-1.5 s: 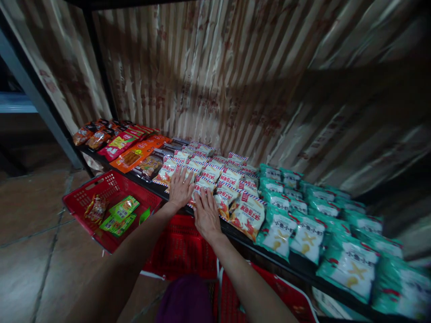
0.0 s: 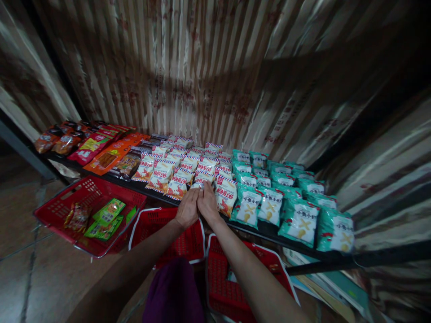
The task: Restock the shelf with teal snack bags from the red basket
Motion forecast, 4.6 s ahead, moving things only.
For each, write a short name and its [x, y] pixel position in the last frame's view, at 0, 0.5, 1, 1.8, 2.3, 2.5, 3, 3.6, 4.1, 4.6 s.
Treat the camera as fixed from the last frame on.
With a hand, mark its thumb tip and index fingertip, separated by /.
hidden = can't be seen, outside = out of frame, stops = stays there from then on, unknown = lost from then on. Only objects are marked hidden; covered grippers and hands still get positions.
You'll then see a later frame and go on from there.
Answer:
white shrimp snack bag with striped edges: [226, 196] [226, 196] [226, 196] [226, 196] [226, 196] [226, 196] [222, 187] stops
left hand: [199, 204]/[202, 190] [199, 205]/[200, 191] [200, 205]/[202, 193] [201, 208]/[202, 194] [202, 207]/[203, 194] [202, 207]/[202, 194] [204, 208]/[204, 194] [213, 216]/[215, 200] stops
right hand: [203, 190]/[204, 178] [203, 191]/[202, 179] [209, 181]/[205, 172] [207, 170]/[206, 173] [207, 170]/[205, 171] [207, 171]/[204, 169] [219, 201]/[218, 189] [218, 204]/[219, 193] stops

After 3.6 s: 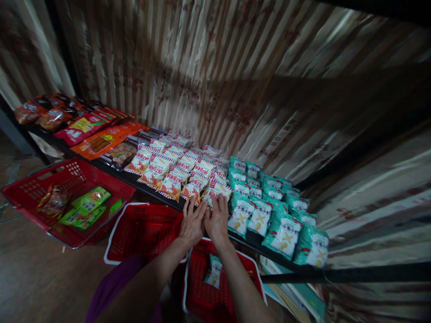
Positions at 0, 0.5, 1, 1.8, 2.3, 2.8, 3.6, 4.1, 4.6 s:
white shrimp snack bag with striped edges: [218, 193] [217, 191] [217, 190] [214, 188] [201, 188] stops
left hand: [203, 218]/[207, 203] [201, 218]/[208, 204] [203, 217]/[207, 204] [200, 212]/[205, 200] [199, 205]/[202, 192] [201, 204]/[201, 191] stops
right hand: [210, 208]/[212, 196] [211, 208]/[212, 195] [210, 210]/[211, 194] [207, 208]/[213, 192] [201, 170]/[199, 157] [177, 146]/[178, 141] unknown

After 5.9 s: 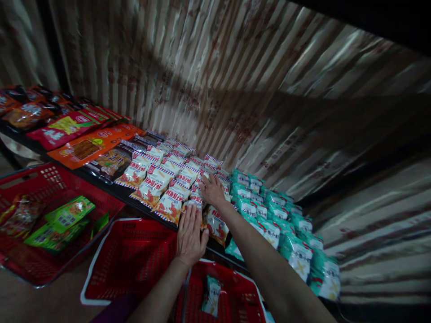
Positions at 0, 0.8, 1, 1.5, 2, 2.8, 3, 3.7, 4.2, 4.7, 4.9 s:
white shrimp snack bag with striped edges: [152, 187] [152, 187] [152, 187] [152, 187] [152, 187] [152, 187] [152, 187] [148, 180] [146, 178] [146, 179] [145, 181]
white shrimp snack bag with striped edges: [172, 202] [172, 202] [172, 202] [172, 202] [172, 202] [175, 195] [177, 194] [176, 193] [176, 191] stops
left hand: [203, 229]/[200, 210] [177, 218]/[175, 202] [168, 215]/[161, 200] [168, 221]/[165, 204] [168, 219]/[168, 202] [171, 218]/[169, 201] [173, 218]/[171, 201] [169, 215]/[169, 198] [157, 207]/[154, 192] [167, 211]/[171, 199] [169, 213]/[175, 200]
right hand: [200, 183]/[202, 176] [206, 232]/[214, 213] [204, 228]/[211, 211] [176, 210]/[176, 194] [175, 208]/[176, 194] [192, 182]/[190, 183] [193, 179]/[190, 181] [194, 178]/[192, 179] [194, 178]/[192, 178] [190, 177]/[187, 177] [189, 178]/[188, 176]

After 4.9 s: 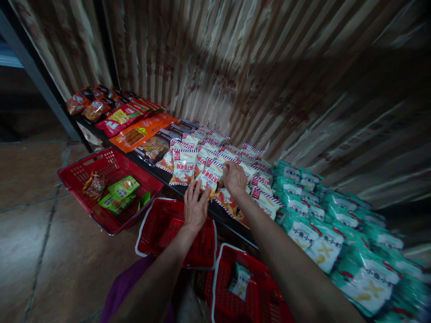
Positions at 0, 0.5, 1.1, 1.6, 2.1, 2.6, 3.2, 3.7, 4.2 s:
white shrimp snack bag with striped edges: [184, 166] [184, 166] [184, 166] [184, 166] [184, 166] [182, 167] [185, 164] [193, 163] [184, 166]
white shrimp snack bag with striped edges: [211, 178] [212, 179] [210, 180] [208, 181] [204, 181] [203, 185] [206, 177] stops
white shrimp snack bag with striped edges: [226, 198] [228, 193] [230, 193] [237, 191] stops
right hand: [226, 167]/[225, 165] [224, 195]/[229, 184] [232, 200]/[228, 190] [215, 186]/[212, 173] [211, 183]/[208, 173] [192, 161]/[188, 151] [193, 149]/[191, 149] [202, 151]/[199, 152] [184, 162]/[179, 152]

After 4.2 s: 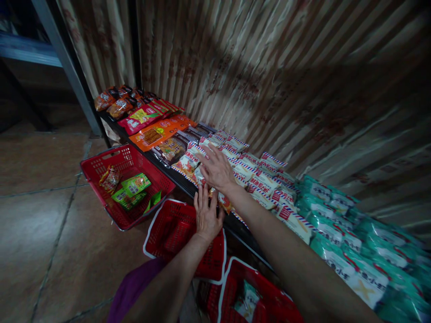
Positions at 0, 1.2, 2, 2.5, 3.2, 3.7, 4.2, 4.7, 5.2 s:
right hand: [202, 167]/[198, 156] [193, 176]/[190, 165] [218, 181]/[225, 169] unknown

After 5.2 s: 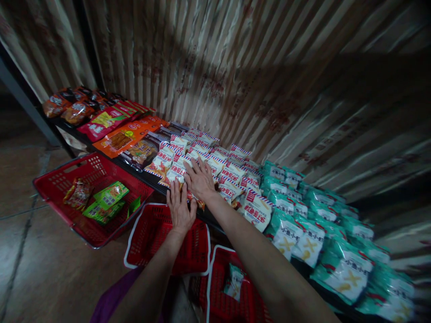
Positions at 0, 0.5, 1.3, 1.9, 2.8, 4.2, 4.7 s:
white shrimp snack bag with striped edges: [227, 192] [223, 194] [223, 194] [223, 193] [223, 194] [222, 200] hidden
left hand: [192, 199]/[186, 183] [194, 201]/[191, 186] [196, 200]/[194, 187] [196, 199]/[196, 187] [210, 207]/[204, 190] stops
right hand: [186, 175]/[185, 163] [219, 191]/[228, 180] [221, 200]/[223, 185] [224, 206]/[225, 187] [221, 206]/[221, 190] [228, 175]/[227, 179] unknown

